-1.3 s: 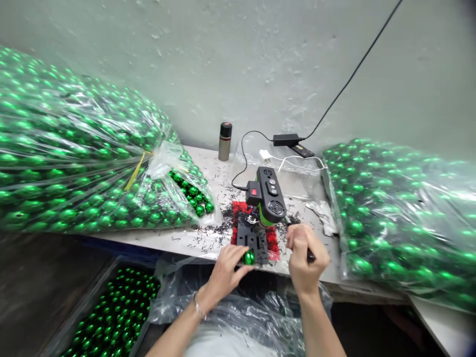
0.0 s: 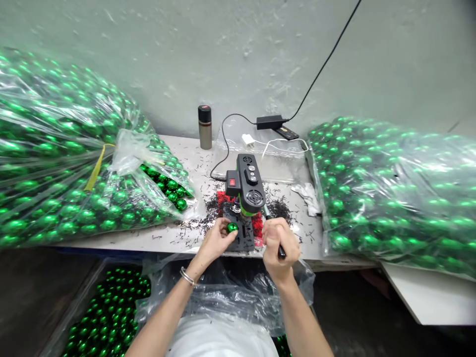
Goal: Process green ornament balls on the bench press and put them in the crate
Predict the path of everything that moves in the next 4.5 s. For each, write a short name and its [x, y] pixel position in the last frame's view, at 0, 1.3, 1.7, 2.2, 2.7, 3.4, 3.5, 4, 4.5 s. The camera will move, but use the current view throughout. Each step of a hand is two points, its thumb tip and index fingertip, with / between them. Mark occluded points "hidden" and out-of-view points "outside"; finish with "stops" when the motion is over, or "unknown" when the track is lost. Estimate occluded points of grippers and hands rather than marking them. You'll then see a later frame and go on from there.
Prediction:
black press lever handle: [277, 241] [273, 248] [262, 250] [282, 240] [279, 244] stops
green ornament ball: hidden hidden hidden hidden hidden [212, 219] [218, 222] [224, 221] [238, 228]
left hand: [236, 230]/[231, 221] [243, 232]/[239, 222] [243, 231]/[239, 222] [240, 238]/[235, 226] [188, 205]/[190, 200] [209, 218]/[214, 211] [215, 220]/[220, 213] [222, 220]/[223, 212] [240, 231]/[239, 222]
right hand: [270, 229]/[265, 246] [266, 239]/[261, 249] [257, 246]/[253, 250] [274, 229]/[270, 248] [270, 230]/[268, 250] [270, 232]/[267, 250] stops

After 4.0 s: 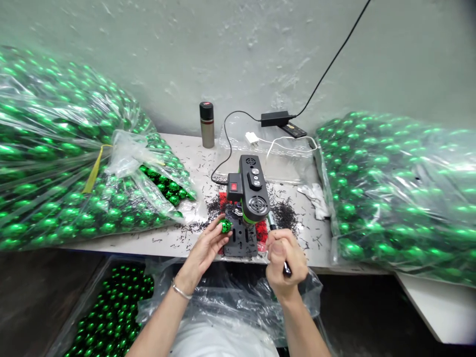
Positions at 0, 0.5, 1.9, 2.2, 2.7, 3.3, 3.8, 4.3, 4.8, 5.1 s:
black press lever handle: [281, 255] [280, 255] hidden [288, 247] [282, 250] [288, 245] [282, 254] [268, 257] [270, 258] [286, 244]
green ornament ball: [225, 225] [240, 232] [243, 230] [240, 235] hidden hidden hidden hidden hidden hidden
green ornament ball: hidden [191, 203] [191, 203] [191, 203] [209, 214] [231, 227] [242, 231] [243, 231] [243, 230] [238, 261]
left hand: [224, 224]/[225, 215] [242, 235]/[241, 226] [245, 235]/[242, 225] [244, 243]/[240, 230] [195, 204]/[196, 198] [234, 229]/[232, 220] [245, 234]/[243, 224] [244, 234]/[243, 225] [246, 233]/[244, 224] [243, 263]/[238, 239]

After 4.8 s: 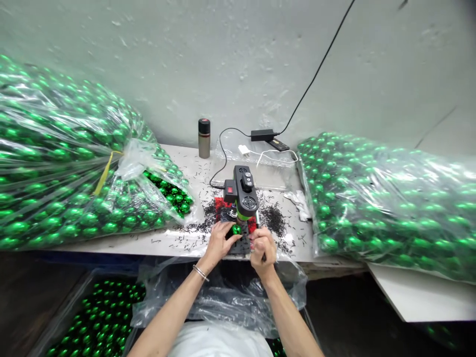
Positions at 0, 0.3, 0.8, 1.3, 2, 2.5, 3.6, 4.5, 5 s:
black press lever handle: [262, 248] [273, 234] [269, 239] [267, 240] [269, 239] [268, 239] [272, 230] stops
green ornament ball: [237, 229] [233, 255] hidden hidden hidden hidden hidden hidden hidden
green ornament ball: hidden hidden hidden [212, 225] [261, 286] [265, 279] hidden hidden hidden
green ornament ball: hidden hidden hidden hidden hidden hidden [180, 203] [206, 235] [223, 227]
left hand: [240, 232]/[238, 224] [238, 258]/[233, 237] [193, 206]/[192, 203] [214, 228]/[214, 221] [270, 293]/[271, 291] [245, 237]/[248, 241] [188, 206]/[183, 198] [209, 236]/[210, 227] [221, 225]/[222, 225]
right hand: [259, 240]/[252, 247] [268, 221]/[261, 236] [265, 228]/[259, 243] [263, 230]/[257, 243] [263, 230]/[258, 242] [262, 232]/[258, 243] [259, 276]/[252, 266] unknown

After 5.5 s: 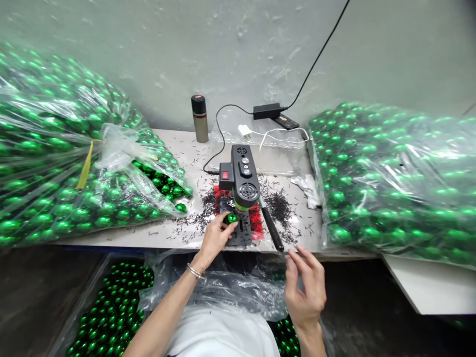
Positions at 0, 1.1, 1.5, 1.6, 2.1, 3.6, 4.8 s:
black press lever handle: [272, 229] [264, 241] [256, 240] [257, 240] [273, 235] [270, 237] [268, 238]
green ornament ball: [231, 219] [236, 221] [236, 221] [237, 221] [230, 257] hidden hidden
green ornament ball: [181, 208] [181, 208] [181, 208] [181, 208] [181, 208] [194, 214] [236, 221]
left hand: [236, 223]/[232, 214] [239, 226]/[238, 215] [239, 226]/[238, 215] [239, 227]/[238, 215] [234, 265]/[236, 245] [196, 217]/[198, 205] [240, 226]/[237, 216]
right hand: [289, 261]/[288, 251] [257, 236]/[252, 243] [253, 239]/[248, 244] [253, 239]/[249, 245] [263, 220]/[261, 240] [261, 226]/[258, 243] [259, 227]/[254, 241]

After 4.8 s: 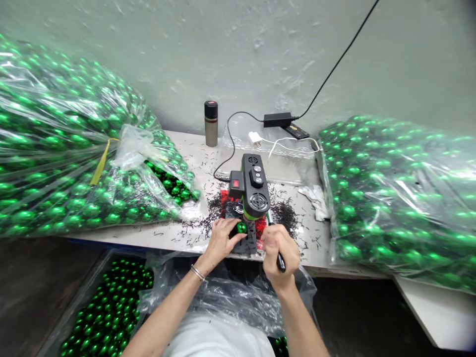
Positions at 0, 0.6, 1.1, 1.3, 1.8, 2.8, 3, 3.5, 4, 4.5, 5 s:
black press lever handle: [277, 250] [269, 252] [265, 252] [283, 244] [279, 246] [279, 248] [279, 249] [269, 253] [261, 250] [281, 245] [277, 248]
green ornament ball: hidden hidden hidden hidden [194, 194] [237, 224] [241, 226] [242, 228] [242, 227] [234, 250] hidden
left hand: [245, 234]/[244, 223] [246, 234]/[244, 223] [246, 233]/[245, 222] [245, 237]/[244, 225] [195, 199]/[199, 195] [239, 229]/[238, 218] [242, 230]/[241, 219] [245, 232]/[243, 222] [245, 232]/[243, 222] [240, 258]/[235, 235] [198, 206]/[196, 200]
right hand: [269, 238]/[263, 252] [264, 249]/[258, 254] [262, 246]/[256, 254] [275, 232]/[267, 246] [272, 231]/[267, 248] [272, 233]/[265, 248] [272, 234]/[265, 249] [265, 246]/[258, 253] [260, 248]/[255, 252] [274, 230]/[267, 247] [270, 235]/[264, 252]

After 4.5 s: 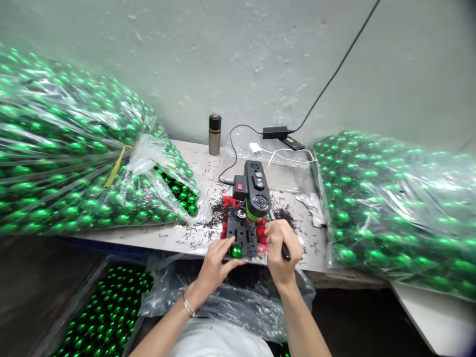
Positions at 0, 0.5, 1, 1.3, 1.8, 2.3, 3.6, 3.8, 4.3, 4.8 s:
black press lever handle: [281, 242] [278, 245] [277, 246] [282, 245] [283, 243] [275, 250] stops
green ornament ball: [192, 209] [197, 207] [222, 230] [231, 226] [242, 227] [244, 230] [229, 282] hidden hidden hidden
green ornament ball: hidden hidden hidden hidden hidden hidden hidden hidden [208, 220] [232, 228]
left hand: [242, 259]/[237, 237] [201, 209]/[199, 205] [220, 226]/[223, 226] [231, 226]/[230, 222] [241, 232]/[240, 223] [243, 236]/[242, 226] [209, 218]/[208, 209] [203, 201]/[203, 197] [208, 220]/[210, 213] [236, 228]/[235, 222]
right hand: [275, 229]/[269, 244] [271, 234]/[266, 249] [270, 235]/[264, 247] [273, 230]/[268, 245] [273, 229]/[267, 240] [270, 238]/[264, 250] [274, 232]/[268, 249] [274, 232]/[268, 250] [273, 233]/[267, 250] [271, 235]/[264, 250]

